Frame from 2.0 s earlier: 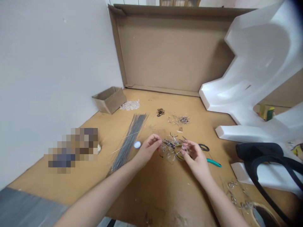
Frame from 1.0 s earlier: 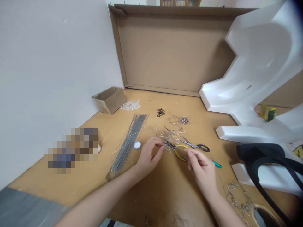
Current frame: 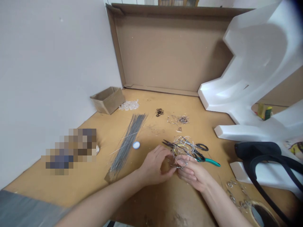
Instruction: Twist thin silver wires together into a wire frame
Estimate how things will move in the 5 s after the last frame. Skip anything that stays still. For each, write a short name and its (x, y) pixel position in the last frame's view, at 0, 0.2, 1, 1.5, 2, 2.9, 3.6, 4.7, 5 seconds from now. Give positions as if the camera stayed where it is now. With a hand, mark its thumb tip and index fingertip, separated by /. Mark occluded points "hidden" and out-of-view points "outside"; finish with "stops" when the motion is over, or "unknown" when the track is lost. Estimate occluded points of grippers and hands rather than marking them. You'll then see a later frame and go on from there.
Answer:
tangled bunch of thin silver wire frames: (180, 151) (180, 151) (179, 154) (178, 152) (175, 151) (176, 156) (170, 146) (173, 150) (173, 149)
left hand: (173, 167)/(173, 159) (170, 163)/(174, 153) (172, 154)/(170, 158) (173, 159)/(172, 160) (170, 151)/(167, 155) (171, 152)/(168, 156) (166, 147)/(164, 149) (166, 152)/(165, 147) (167, 155)/(168, 149)
right hand: (178, 160)/(178, 163) (176, 161)/(178, 164) (175, 163)/(175, 166) (176, 162)/(178, 166) (178, 155)/(174, 155) (175, 161)/(172, 160) (192, 146)/(189, 145) (179, 154)/(178, 145) (180, 153)/(178, 144)

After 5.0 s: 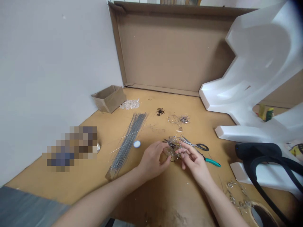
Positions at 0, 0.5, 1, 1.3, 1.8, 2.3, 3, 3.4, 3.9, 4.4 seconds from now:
left hand: (168, 155)/(169, 148) (163, 150)/(165, 149) (166, 148)/(165, 144) (165, 147)/(163, 145) (165, 147)/(165, 145) (168, 146)/(168, 148) (166, 149)/(167, 151) (168, 148)/(168, 150) (166, 150)/(168, 151) (165, 152)/(167, 153)

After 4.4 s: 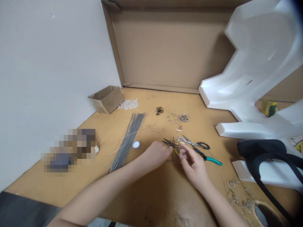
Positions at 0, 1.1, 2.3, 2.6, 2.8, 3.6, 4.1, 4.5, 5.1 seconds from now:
tangled bunch of thin silver wire frames: (178, 149) (179, 141) (186, 144) (181, 143) (180, 146) (177, 146) (176, 153) (176, 151) (185, 151)
left hand: (165, 152)/(167, 153) (176, 151)/(171, 132) (174, 150)/(178, 147) (174, 144)/(174, 136) (175, 145)/(174, 141) (167, 138)/(169, 139) (174, 143)/(175, 138) (170, 136)/(171, 136) (175, 153)/(182, 148)
right hand: (182, 155)/(179, 145) (182, 153)/(180, 142) (195, 144)/(191, 143) (188, 147)/(185, 146) (185, 150)/(183, 150) (190, 145)/(189, 141) (187, 148)/(183, 142) (184, 151)/(183, 140) (181, 152)/(185, 143)

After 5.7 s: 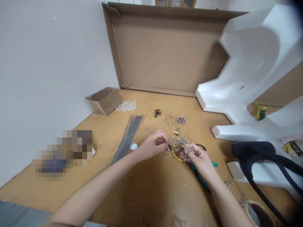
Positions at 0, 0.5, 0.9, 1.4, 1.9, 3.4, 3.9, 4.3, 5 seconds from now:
tangled bunch of thin silver wire frames: (182, 148) (179, 150) (179, 147) (182, 145) (177, 145) (176, 140) (179, 138) (175, 138) (177, 141)
left hand: (168, 147)/(167, 145) (171, 152)/(172, 152) (171, 145)/(167, 144) (170, 146)/(171, 144) (167, 138)/(168, 146) (168, 138)/(170, 143) (167, 136)/(167, 137) (176, 153)/(179, 152) (175, 146)/(170, 151)
right hand: (185, 150)/(183, 147) (184, 150)/(182, 146) (187, 148)/(185, 146) (194, 145)/(192, 142) (191, 147)/(189, 142) (180, 153)/(176, 150) (183, 150)/(182, 151) (180, 153)/(176, 148) (186, 149)/(182, 148)

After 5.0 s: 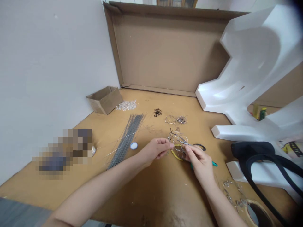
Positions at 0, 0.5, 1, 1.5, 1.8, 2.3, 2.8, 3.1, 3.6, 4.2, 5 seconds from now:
tangled bunch of thin silver wire frames: (177, 140) (174, 138) (170, 139) (168, 138) (164, 142) (169, 143) (170, 151) (172, 154) (172, 157) (166, 163) (144, 121)
left hand: (175, 145)/(170, 150) (181, 152)/(178, 154) (172, 153)/(174, 152) (162, 136)/(162, 140) (160, 133)/(159, 136) (161, 138)/(164, 140) (162, 142)/(166, 141) (164, 144)/(168, 144) (168, 144)/(170, 141) (164, 147)/(164, 147) (142, 113)/(140, 111)
right hand: (186, 148)/(182, 148) (180, 156)/(173, 152) (177, 158)/(169, 152) (179, 155)/(172, 152) (183, 144)/(179, 141) (178, 134)/(175, 133) (184, 138)/(185, 143) (179, 140)/(179, 144) (174, 143)/(171, 148) (170, 148)/(168, 145) (155, 115)/(155, 112)

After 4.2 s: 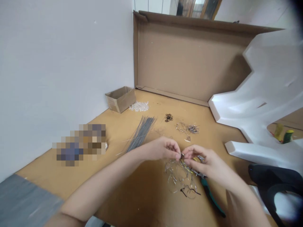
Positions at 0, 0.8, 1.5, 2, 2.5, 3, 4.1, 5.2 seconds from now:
tangled bunch of thin silver wire frames: (181, 176) (161, 127) (170, 125) (185, 138) (186, 141) (185, 138) (190, 146) (191, 148)
black-handled scissors: (215, 166) (215, 166) (215, 166) (215, 166) (215, 166) (212, 164) (205, 178) (207, 182)
left hand: (181, 158)/(180, 158) (160, 119)/(158, 117) (172, 132)/(172, 128) (184, 146)/(181, 146) (187, 153)/(189, 148) (186, 153)/(185, 146) (189, 160)/(191, 154) (190, 165)/(193, 159)
right hand: (187, 160)/(183, 156) (166, 120)/(167, 117) (177, 130)/(176, 128) (186, 150)/(185, 147) (207, 153)/(205, 149) (209, 166)/(207, 158) (199, 186)/(194, 175) (196, 188)/(195, 180)

